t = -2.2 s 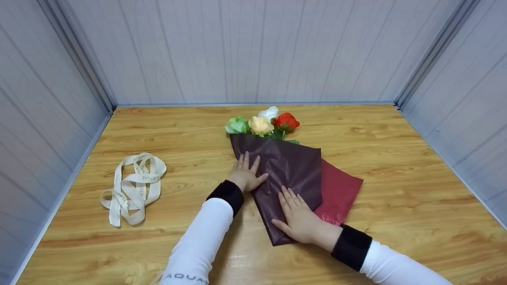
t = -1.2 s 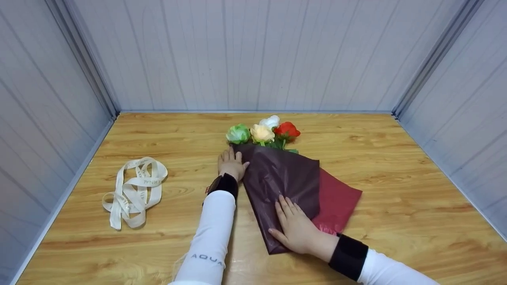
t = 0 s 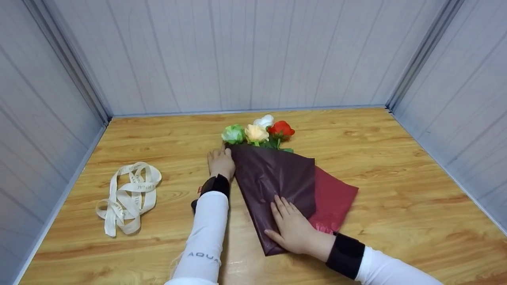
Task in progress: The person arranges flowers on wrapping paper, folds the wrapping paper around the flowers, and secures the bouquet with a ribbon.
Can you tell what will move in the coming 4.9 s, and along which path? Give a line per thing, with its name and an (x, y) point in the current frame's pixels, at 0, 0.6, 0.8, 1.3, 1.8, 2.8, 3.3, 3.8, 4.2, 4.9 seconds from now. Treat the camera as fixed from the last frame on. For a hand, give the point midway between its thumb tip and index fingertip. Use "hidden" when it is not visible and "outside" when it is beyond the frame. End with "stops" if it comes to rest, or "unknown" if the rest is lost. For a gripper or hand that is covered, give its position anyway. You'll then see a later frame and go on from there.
flower bouquet in maroon wrapping paper: (279, 181) (279, 181) (279, 181) (279, 181) (279, 181) (278, 164) stops
left hand: (227, 154) (227, 151) (228, 150) (241, 166) (267, 217) (272, 211) (278, 224) unknown
right hand: (265, 216) (265, 215) (266, 215) (266, 215) (267, 214) (277, 197) (281, 206) (307, 201) (325, 177) (320, 182)

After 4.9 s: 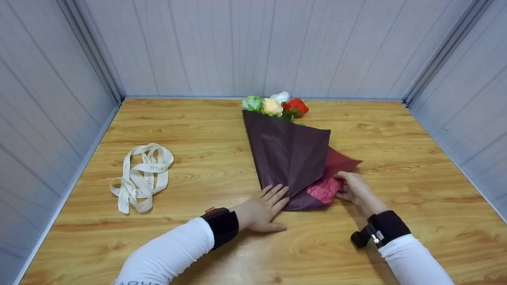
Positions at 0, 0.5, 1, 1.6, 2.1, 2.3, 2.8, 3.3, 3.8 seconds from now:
flower bouquet in maroon wrapping paper: (291, 153) (287, 151) (277, 150) (272, 148) stops
right hand: (332, 174) (326, 161) (296, 150) (273, 158) (275, 177) (274, 178) (271, 172) (272, 172) (274, 168)

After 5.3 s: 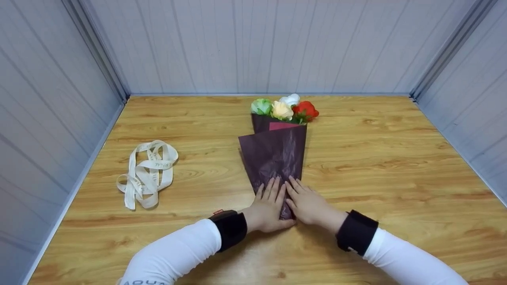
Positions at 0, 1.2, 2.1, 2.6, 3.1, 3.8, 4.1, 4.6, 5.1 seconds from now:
right hand: (284, 189) (286, 147) (291, 137) (274, 160) (281, 194) (288, 155) (266, 163) unknown

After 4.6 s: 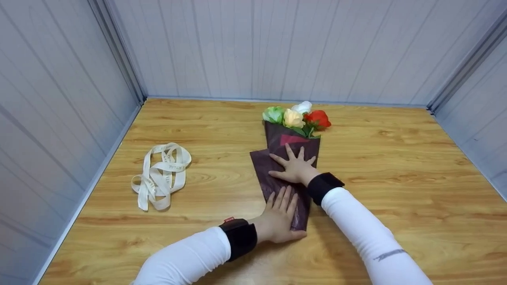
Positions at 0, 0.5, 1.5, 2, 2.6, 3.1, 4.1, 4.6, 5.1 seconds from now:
flower bouquet in maroon wrapping paper: (290, 164) (290, 165) (291, 162) (292, 165) (298, 163) (316, 159) (338, 153) (349, 147) (355, 144)

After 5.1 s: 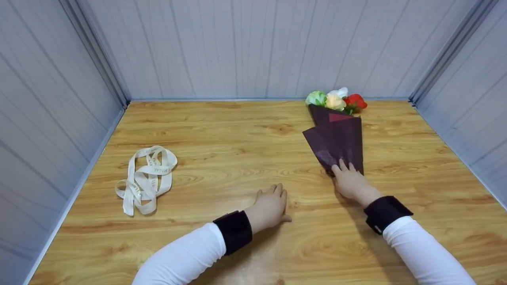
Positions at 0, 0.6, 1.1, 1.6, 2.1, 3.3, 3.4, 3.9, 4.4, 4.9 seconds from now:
cream ribbon: (147, 179) (147, 179) (147, 179) (147, 179) (147, 179) (147, 179) (147, 177) (164, 179) (240, 193) (253, 197)
left hand: (286, 203) (287, 204) (287, 204) (287, 205) (278, 192) (168, 176) (168, 181) (188, 183) (254, 188) (228, 182)
right hand: (332, 172) (329, 168) (327, 169) (326, 162) (322, 158) (294, 181) (293, 184) (287, 187) (256, 189) (285, 189)

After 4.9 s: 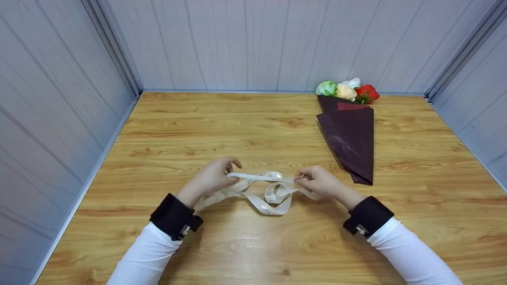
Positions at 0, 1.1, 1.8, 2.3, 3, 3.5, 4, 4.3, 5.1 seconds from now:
cream ribbon: (261, 188) (257, 171) (259, 167) (255, 167) (264, 182) (268, 178) (267, 185) (269, 175) (271, 185)
left hand: (237, 173) (196, 158) (192, 168) (180, 167) (231, 176) (243, 185) (225, 186) (215, 177) (209, 182)
right hand: (293, 181) (324, 181) (341, 173) (339, 167) (342, 170) (339, 168) (339, 170) (343, 173) (348, 181)

